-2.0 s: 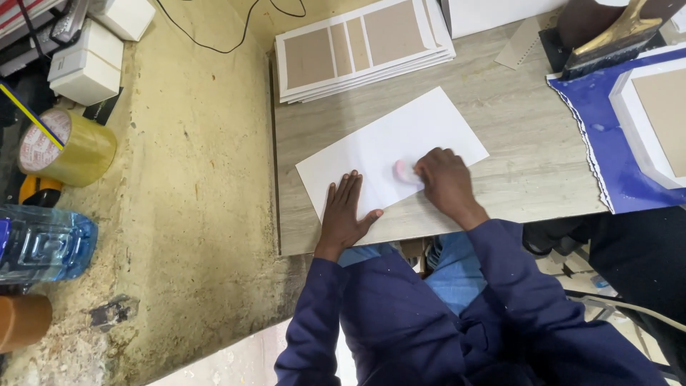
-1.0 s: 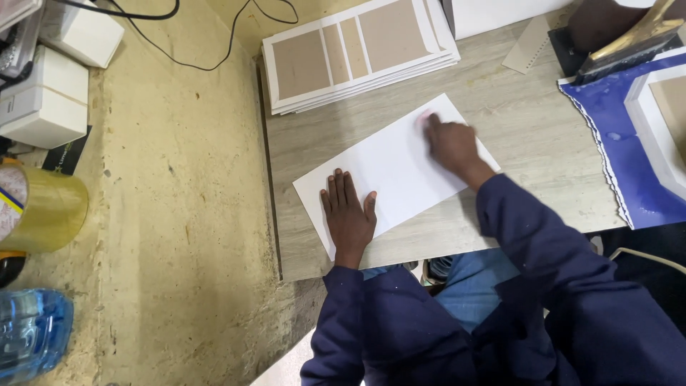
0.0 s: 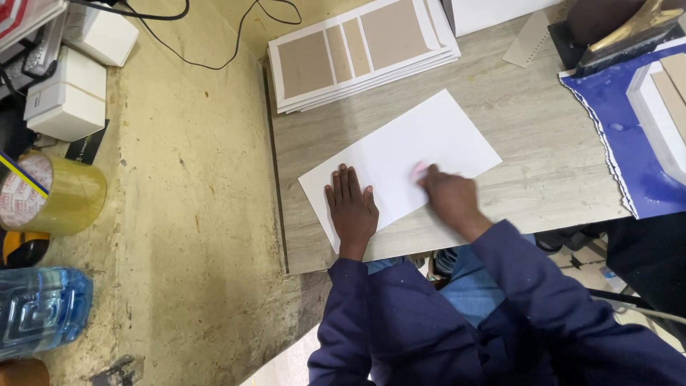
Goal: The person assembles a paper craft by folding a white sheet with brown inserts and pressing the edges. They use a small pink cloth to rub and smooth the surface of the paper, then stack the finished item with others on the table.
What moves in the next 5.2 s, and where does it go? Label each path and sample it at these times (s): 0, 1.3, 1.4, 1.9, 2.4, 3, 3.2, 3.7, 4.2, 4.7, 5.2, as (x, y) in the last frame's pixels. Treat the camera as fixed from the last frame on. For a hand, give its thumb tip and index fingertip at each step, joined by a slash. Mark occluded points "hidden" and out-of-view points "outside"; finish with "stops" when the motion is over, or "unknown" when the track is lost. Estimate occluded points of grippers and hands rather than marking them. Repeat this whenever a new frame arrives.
small pink and white cloth: (419, 172) (385, 132) (395, 150) (394, 143) (489, 113) (460, 123) (451, 134) (446, 95) (385, 197) (372, 154) (374, 196)
left hand: (369, 188)/(352, 170) (365, 189)/(351, 171) (364, 189)/(351, 171) (365, 189)/(351, 170) (366, 189)/(352, 170) (367, 190)/(352, 172) (366, 189)/(351, 171) (363, 189)/(348, 169) (357, 193)/(341, 174) stops
right hand: (428, 183)/(435, 176) (397, 137)/(396, 138) (409, 158)/(408, 159) (405, 147)/(406, 150) (493, 113)/(505, 113) (468, 128)/(473, 126) (460, 143)/(465, 140) (453, 98)/(458, 93) (394, 201)/(398, 202) (387, 157)/(382, 158) (392, 204)/(384, 203)

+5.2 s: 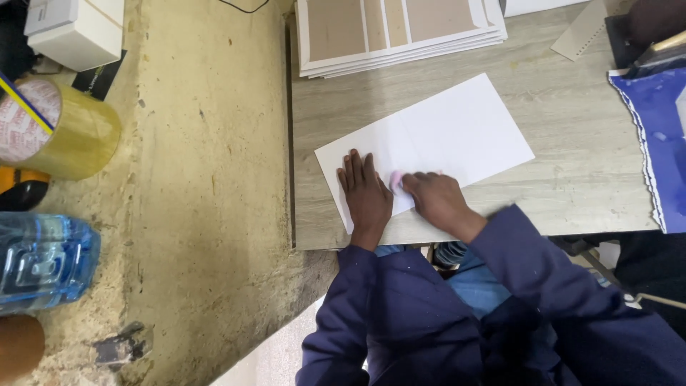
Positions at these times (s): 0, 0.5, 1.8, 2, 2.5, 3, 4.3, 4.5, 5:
small pink and white cloth: (397, 180) (372, 123) (415, 98) (442, 144) (408, 97) (352, 213) (471, 119) (396, 155) (385, 161)
left hand: (375, 176)/(368, 155) (376, 177)/(369, 156) (372, 171)/(347, 151) (375, 173)/(349, 152) (371, 171)/(348, 151) (343, 159)/(319, 142) (338, 171)/(337, 146) stops
right hand: (415, 190)/(406, 189) (385, 126)/(379, 129) (423, 102)/(423, 99) (453, 153)/(450, 155) (416, 101)/(416, 102) (370, 213)/(365, 213) (476, 124)/(483, 124) (407, 160)/(410, 163) (397, 165)/(397, 165)

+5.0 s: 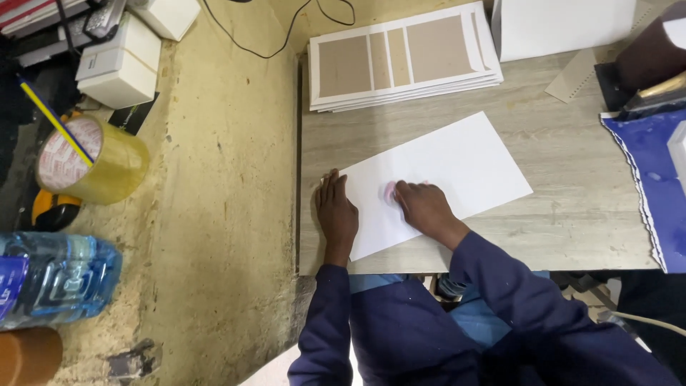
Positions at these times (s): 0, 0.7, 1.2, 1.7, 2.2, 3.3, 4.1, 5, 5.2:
small pink and white cloth: (389, 192) (430, 172) (385, 187) (314, 211) (354, 226) (349, 235) (347, 232) (354, 235) (354, 234)
rectangular white cover with brown inserts: (428, 186) (428, 186) (428, 186) (428, 186) (428, 186) hidden (407, 58) (413, 55) (413, 55)
left hand: (343, 198)/(345, 178) (355, 191)/(359, 176) (342, 213)/(343, 194) (376, 248)/(379, 248) (341, 233)/(338, 221) (332, 246)/(336, 239) (332, 244)/(337, 237) (335, 243)/(342, 237) (336, 243)/(343, 237)
right hand: (400, 196)/(400, 196) (441, 180)/(446, 183) (396, 188)/(399, 191) (321, 212)/(323, 205) (360, 252)/(357, 228) unknown

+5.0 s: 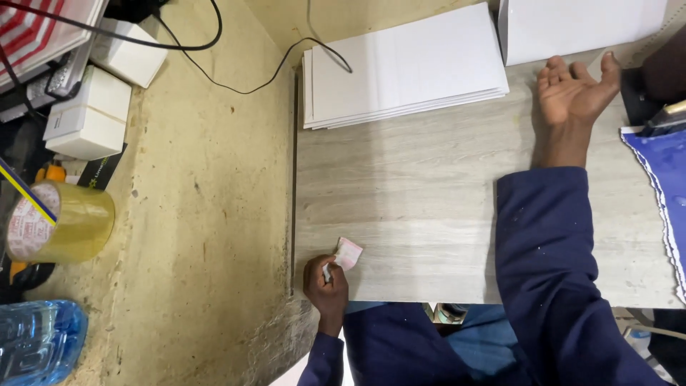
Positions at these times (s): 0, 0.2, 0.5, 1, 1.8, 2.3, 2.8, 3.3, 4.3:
cut-corner white sheet with brown inserts: (583, 26) (583, 26) (583, 26) (583, 26) (583, 26) (583, 26) (577, 16) (577, 11) (570, 3)
right hand: (608, 54)/(574, 58) (590, 48)/(575, 59) (589, 46)/(574, 58) (608, 49)/(574, 53) (630, 19)/(631, 35) (631, 28)/(683, 19) (654, 2)/(660, 21) (669, 7)/(665, 18) outside

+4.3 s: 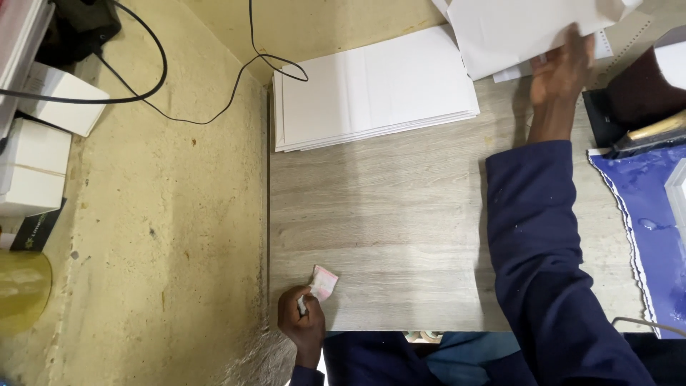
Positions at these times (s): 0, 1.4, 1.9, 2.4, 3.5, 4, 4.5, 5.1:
small pink and white cloth: (322, 284) (398, 274) stops
cut-corner white sheet with brown inserts: (531, 27) (377, 316) (355, 334) (373, 348) (384, 345) (386, 346) (383, 347) (391, 344)
left hand: (302, 293)/(308, 288) (339, 360)/(333, 333) (324, 375)/(322, 360) outside outside/(374, 369) outside/(385, 374) outside outside
right hand: (571, 26)/(591, 12) (439, 325)/(455, 283) outside/(407, 357) (420, 370)/(401, 353) outside/(388, 376) outside/(388, 379) outside/(387, 382) outside/(389, 384)

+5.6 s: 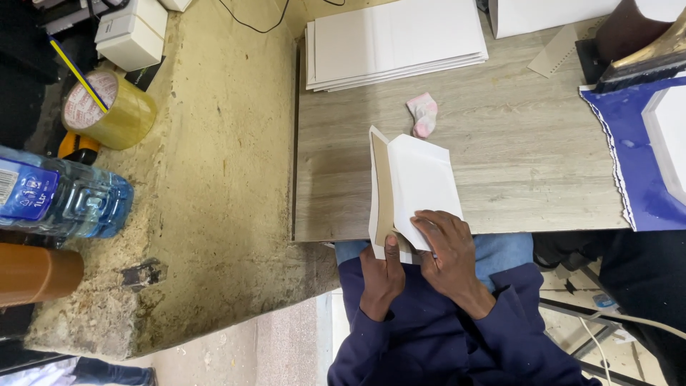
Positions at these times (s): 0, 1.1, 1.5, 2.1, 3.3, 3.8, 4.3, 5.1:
cut-corner white sheet with brown inserts: (412, 193) (412, 195) (412, 192) (411, 194) (417, 199) (423, 211) (420, 218) (418, 212)
left hand: (389, 229)/(403, 250) (398, 233)/(399, 233) (390, 243)/(387, 234) (386, 235)/(386, 233) (379, 241)/(376, 233) (354, 251)/(326, 233) (326, 229)/(327, 215) (338, 182)/(338, 175)
right hand: (424, 235)/(409, 220) (420, 235)/(414, 221) (427, 233)/(417, 219) (425, 233)/(424, 219) (463, 221)/(463, 204) (524, 223)/(540, 198) (524, 203)/(518, 200) (486, 155)/(484, 151)

